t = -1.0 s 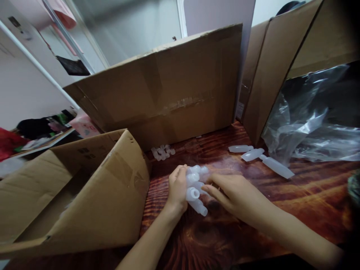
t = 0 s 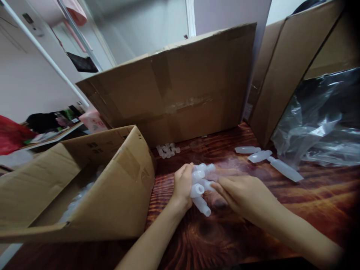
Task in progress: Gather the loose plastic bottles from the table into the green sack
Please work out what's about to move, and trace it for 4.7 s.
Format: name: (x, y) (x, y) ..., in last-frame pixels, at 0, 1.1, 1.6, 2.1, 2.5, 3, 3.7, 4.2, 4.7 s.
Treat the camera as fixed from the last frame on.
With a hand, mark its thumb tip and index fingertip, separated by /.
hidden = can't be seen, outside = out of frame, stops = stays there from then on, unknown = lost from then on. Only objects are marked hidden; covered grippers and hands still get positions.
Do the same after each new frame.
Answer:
bunch of translucent plastic bottles: (200, 185) (195, 179) (192, 175) (188, 172) (195, 183) (195, 181) (217, 183) (232, 187) (233, 188)
right hand: (213, 185)/(221, 192) (203, 194)/(196, 181) (200, 195)/(195, 189) (187, 180)/(191, 178) (177, 150)/(170, 146) (181, 148)/(179, 146) (240, 193)/(230, 183) (249, 201)/(242, 197) (250, 202)/(257, 204)

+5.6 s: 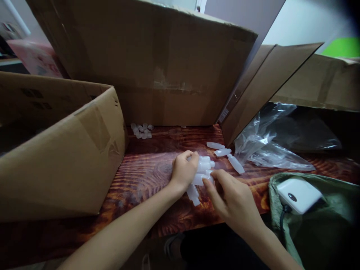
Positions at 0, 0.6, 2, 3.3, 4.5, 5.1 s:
bunch of translucent plastic bottles: (201, 174) (193, 164) (191, 163) (189, 163) (188, 165) (292, 258)
left hand: (197, 153)/(196, 163) (185, 144)/(186, 153) (180, 146)/(183, 153) (176, 145)/(180, 151) (180, 149)/(183, 153) unknown
right hand: (205, 181)/(208, 184) (203, 195)/(200, 186) (199, 199)/(194, 190) (198, 196)/(197, 187) (196, 197)/(196, 193) outside/(336, 248)

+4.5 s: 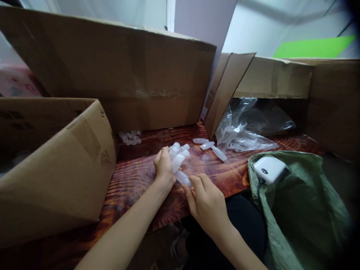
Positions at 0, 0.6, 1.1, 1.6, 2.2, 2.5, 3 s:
bunch of translucent plastic bottles: (178, 160) (262, 212) (317, 238) hidden hidden hidden hidden
three translucent plastic bottles: (209, 146) (209, 146) (209, 146) (209, 146) (200, 149) (197, 152) (198, 159)
right hand: (187, 185)/(187, 182) (259, 218)/(285, 196) (353, 246)/(354, 247) (332, 266)/(322, 259) (216, 150)/(212, 150) (211, 147)/(206, 146) (209, 152)/(205, 151)

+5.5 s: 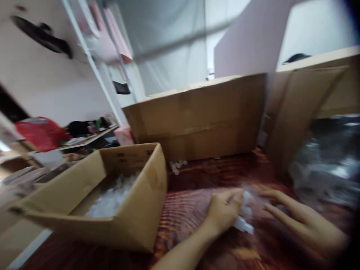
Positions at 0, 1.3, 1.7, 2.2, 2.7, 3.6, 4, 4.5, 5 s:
three translucent plastic bottles: (244, 214) (259, 266) (255, 261) (252, 236) (251, 235) (254, 239) (252, 231) (249, 225) (249, 223)
small white bottle cap: hidden hidden hidden hidden hidden hidden outside (292, 261) (274, 254)
left hand: (243, 195)/(248, 194) (273, 244)/(250, 252) (270, 237)/(257, 255) (253, 206)/(253, 224) (249, 204)/(248, 223) (254, 207)/(251, 227) (246, 200)/(251, 213) (239, 197)/(244, 211) (240, 195)/(242, 212)
right hand: (265, 210)/(256, 201) outside/(288, 263) outside/(275, 251) (276, 244)/(275, 242) (287, 267)/(264, 240) (271, 258)/(265, 247) (295, 248)/(298, 248) (284, 259)/(269, 234) (281, 269)/(265, 247)

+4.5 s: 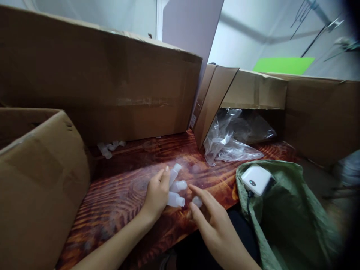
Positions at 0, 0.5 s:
small white bottle cap: (197, 202) (188, 202)
right hand: (193, 203)/(187, 189) (190, 210)/(183, 200)

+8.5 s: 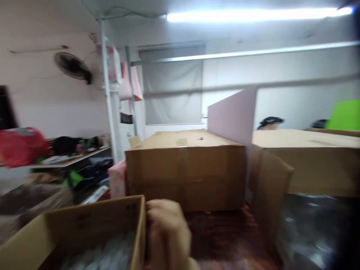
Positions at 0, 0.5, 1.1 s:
clear plastic bag: (315, 232) (315, 232) (310, 243)
right hand: (149, 227)/(142, 214) (261, 253)/(256, 255) outside

